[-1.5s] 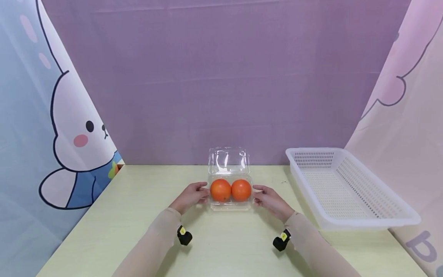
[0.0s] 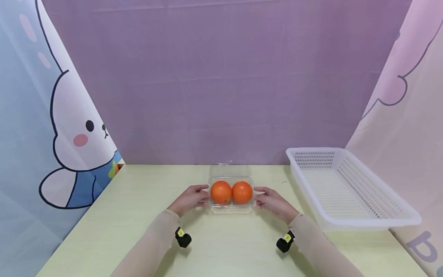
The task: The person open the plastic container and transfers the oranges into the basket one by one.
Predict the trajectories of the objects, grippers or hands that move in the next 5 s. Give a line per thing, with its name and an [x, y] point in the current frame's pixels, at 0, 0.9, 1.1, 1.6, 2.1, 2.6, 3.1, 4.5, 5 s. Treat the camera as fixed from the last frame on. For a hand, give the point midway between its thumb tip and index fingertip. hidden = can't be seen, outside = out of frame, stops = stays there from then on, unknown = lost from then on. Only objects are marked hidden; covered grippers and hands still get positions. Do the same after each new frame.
right hand: [253, 194] [253, 193] [253, 193] [253, 194] [254, 193] [256, 189] [252, 185] [240, 186] [238, 188]

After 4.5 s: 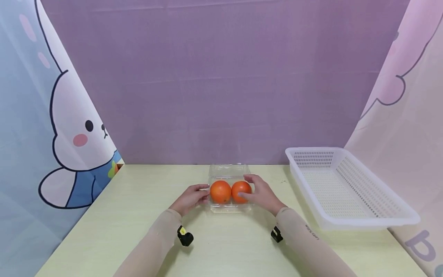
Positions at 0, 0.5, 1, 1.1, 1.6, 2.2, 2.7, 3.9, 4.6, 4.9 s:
orange: [241, 192] [241, 192] [241, 192] [241, 192] [240, 191] [240, 191] [240, 190] [241, 185] stops

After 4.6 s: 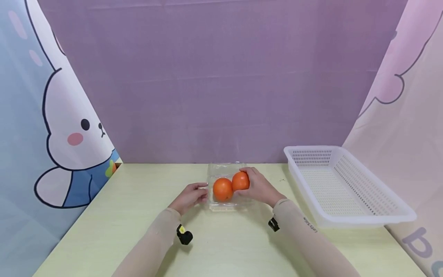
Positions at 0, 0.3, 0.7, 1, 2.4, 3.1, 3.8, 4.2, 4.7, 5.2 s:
orange: [241, 182] [242, 181] [242, 181] [244, 179] [255, 167] [264, 160] [274, 156] [283, 154] [293, 154] [301, 155]
right hand: [236, 182] [237, 181] [238, 181] [239, 178] [250, 168] [259, 161] [269, 156] [279, 154] [288, 154] [297, 155]

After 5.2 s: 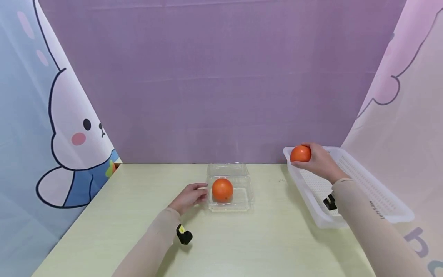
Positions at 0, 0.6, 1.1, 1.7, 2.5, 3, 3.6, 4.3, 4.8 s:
orange: [300, 155] [307, 157] [312, 159] [323, 166] [327, 169] [332, 173] [336, 179] [339, 182] [339, 184]
right hand: [296, 155] [302, 155] [309, 157] [320, 163] [325, 165] [330, 170] [335, 177] [337, 181] [336, 182]

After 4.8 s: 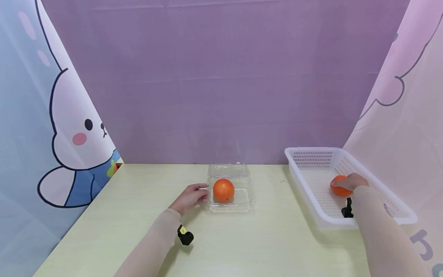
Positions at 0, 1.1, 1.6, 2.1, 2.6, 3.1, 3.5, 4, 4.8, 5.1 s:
right hand: [340, 184] [342, 181] [341, 178] [339, 174] [330, 169] [326, 166] [321, 164] [314, 161] [306, 157] [301, 157]

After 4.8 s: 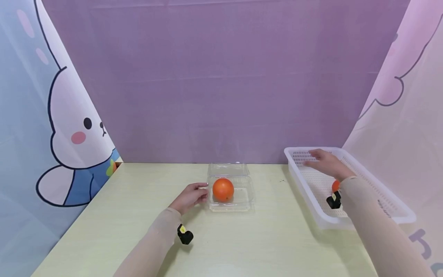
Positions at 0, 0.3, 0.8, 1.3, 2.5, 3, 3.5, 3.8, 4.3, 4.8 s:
right hand: [305, 157] [301, 156] [294, 156] [283, 159] [262, 167] [255, 170] [248, 174] [242, 176] [234, 180] [229, 183]

